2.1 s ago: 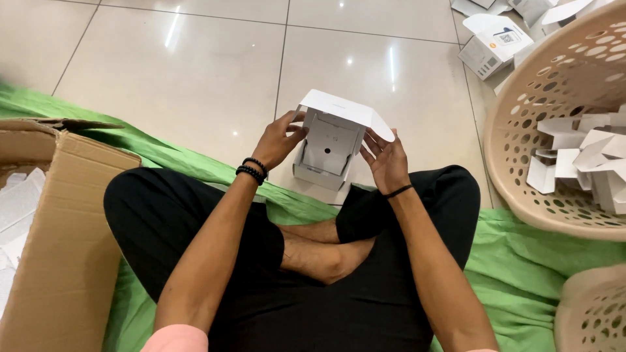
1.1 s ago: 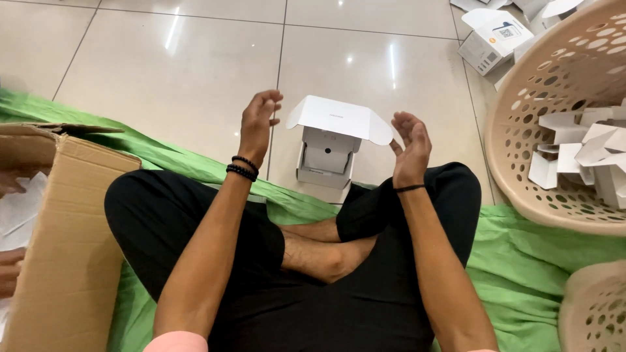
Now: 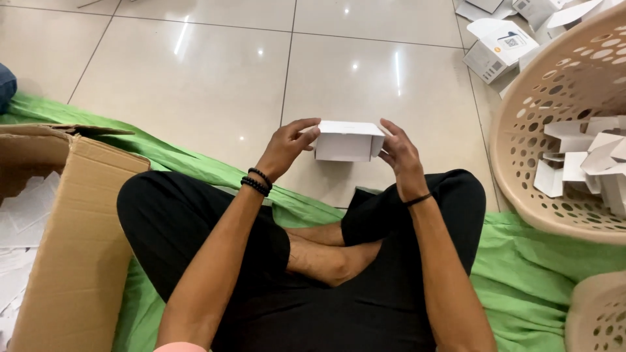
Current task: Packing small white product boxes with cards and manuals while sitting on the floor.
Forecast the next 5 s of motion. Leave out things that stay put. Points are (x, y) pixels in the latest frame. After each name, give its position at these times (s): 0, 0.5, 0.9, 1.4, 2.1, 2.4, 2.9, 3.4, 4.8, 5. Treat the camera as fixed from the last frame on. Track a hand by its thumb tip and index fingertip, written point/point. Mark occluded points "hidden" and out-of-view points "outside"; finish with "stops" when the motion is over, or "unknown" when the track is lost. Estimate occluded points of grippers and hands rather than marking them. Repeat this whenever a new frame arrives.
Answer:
white product box: (347, 142) (345, 142) (345, 141) (344, 140) (336, 134) (336, 132) (337, 133) (342, 132) hidden hidden
left hand: (314, 129)/(318, 120) (316, 121)/(317, 125) (318, 122)/(319, 125) (315, 119)/(316, 122) (313, 139)/(312, 125) (311, 136)/(305, 121) (318, 138)/(307, 126) (305, 141)/(300, 127) (365, 140)/(356, 117) (368, 143)/(359, 119)
right hand: (393, 137)/(382, 122) (390, 136)/(382, 119) (386, 136)/(383, 117) (384, 135)/(383, 117) (374, 135)/(370, 136) (367, 133)/(362, 140) (363, 142)/(364, 136) (351, 176)/(339, 157) (400, 95)/(396, 82) (455, 81)/(467, 61)

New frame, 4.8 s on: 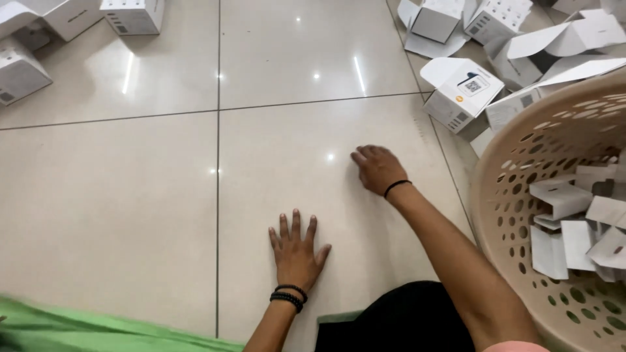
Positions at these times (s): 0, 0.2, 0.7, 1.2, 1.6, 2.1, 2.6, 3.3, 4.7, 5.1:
white product box: (463, 94) (463, 94) (443, 94) (317, 238) (311, 270) outside (292, 277) (285, 299) stops
left hand: (327, 245)/(311, 216) (332, 246)/(316, 218) (335, 254)/(317, 225) (258, 225)/(268, 221) (263, 259)/(272, 253) outside/(303, 318) (245, 308)/(245, 284) outside outside outside
right hand: (362, 170)/(355, 153) (425, 138)/(434, 113) (416, 129)/(441, 97) (347, 260)/(344, 244) (327, 298)/(330, 270) (371, 276)/(359, 260) (355, 282)/(363, 252) outside/(284, 338) outside outside

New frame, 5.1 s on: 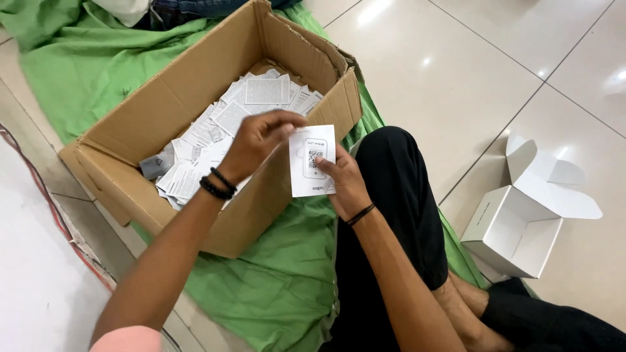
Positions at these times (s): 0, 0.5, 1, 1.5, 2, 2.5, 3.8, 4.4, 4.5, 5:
white QR cards and manuals: (312, 160) (313, 157) (310, 153) (322, 150) (392, 149) (531, 216) (581, 263) (581, 263) (581, 263) hidden
folded white cardboard insert: hidden hidden hidden hidden hidden hidden outside outside outside (563, 238)
left hand: (290, 127)/(301, 125) (239, 127)/(235, 121) (296, 133)/(299, 128) (242, 135)/(247, 129) (393, 128)/(372, 124) (521, 189)/(524, 175) outside outside outside (544, 222)/(558, 209)
right hand: (317, 157)/(312, 143) (320, 155)/(315, 138) (321, 153)/(313, 144) (328, 150)/(320, 143) (409, 146)/(394, 128) (533, 211)/(535, 201) outside outside outside outside

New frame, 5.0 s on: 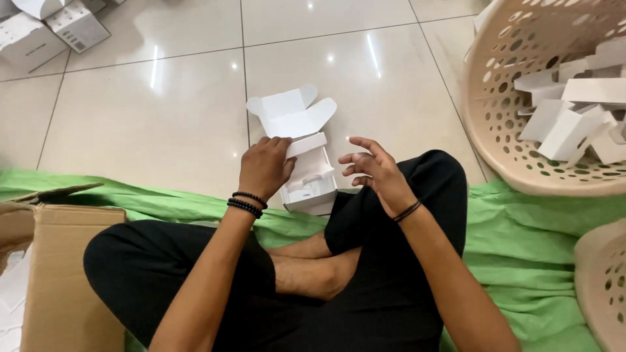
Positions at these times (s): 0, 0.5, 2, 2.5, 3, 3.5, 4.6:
white product box: (301, 161) (301, 161) (301, 161) (301, 161) (301, 161) (301, 161) (288, 156)
folded white cardboard insert: (307, 161) (303, 168) (297, 171) (297, 171) (297, 171) hidden hidden
white cardboard insert with hole: hidden hidden outside (597, 296) (406, 174) (235, 164) (271, 155)
left hand: (292, 161)/(288, 145) (292, 161)/(285, 148) (574, 270)/(575, 261) (548, 233)/(551, 213) (359, 174)/(363, 156) (235, 152)/(263, 143) (269, 162)/(253, 146)
right hand: (357, 157)/(350, 142) (336, 178)/(334, 166) outside (610, 320)/outside (413, 180)/(424, 173) (288, 147)/(286, 131) (300, 144)/(305, 118)

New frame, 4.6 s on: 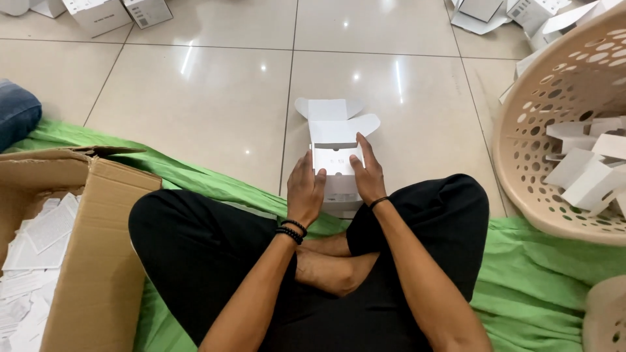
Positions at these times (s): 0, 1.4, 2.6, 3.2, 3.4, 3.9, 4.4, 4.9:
white product box: (335, 166) (332, 163) (324, 169) (325, 161) (324, 163) (342, 174) (341, 179) (343, 184)
left hand: (323, 169)/(307, 152) (309, 111)/(319, 126) (283, 140)/(295, 141) (304, 178)/(305, 165) (307, 181)/(307, 152) (316, 151)/(311, 141) (314, 165)/(312, 136) (316, 152)/(314, 154)
right hand: (352, 157)/(360, 134) (378, 114)/(362, 122) (383, 140)/(352, 135) (338, 190)/(336, 165) (332, 187)/(335, 157) (379, 147)/(379, 127) (379, 145)/(372, 138) (380, 149)/(364, 152)

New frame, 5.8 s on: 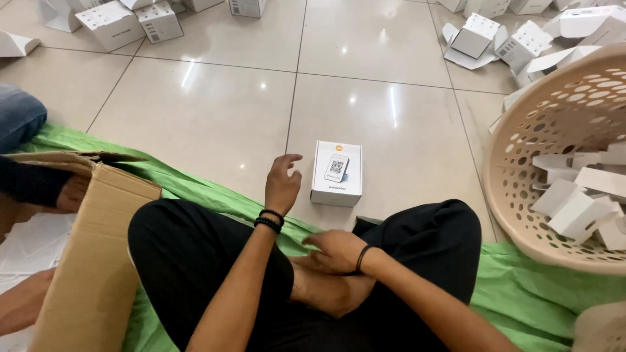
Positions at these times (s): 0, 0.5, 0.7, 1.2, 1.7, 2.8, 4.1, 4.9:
white product box: (474, 38) (474, 38) (474, 38) (474, 38) (474, 38) (398, 87) (348, 179) (358, 187)
left hand: (296, 174)/(301, 158) (305, 177)/(305, 166) (324, 175)/(323, 165) (357, 184)/(354, 169) (402, 140)/(399, 126) (340, 173)/(325, 160) (313, 210)/(313, 194) (319, 196)/(312, 203)
right hand: (313, 248)/(305, 235) (307, 198)/(311, 174) (328, 199)/(327, 176) (416, 161)/(419, 146) (429, 110)/(452, 98) (388, 165)/(397, 147) (346, 138)/(327, 114) (331, 173)/(337, 157)

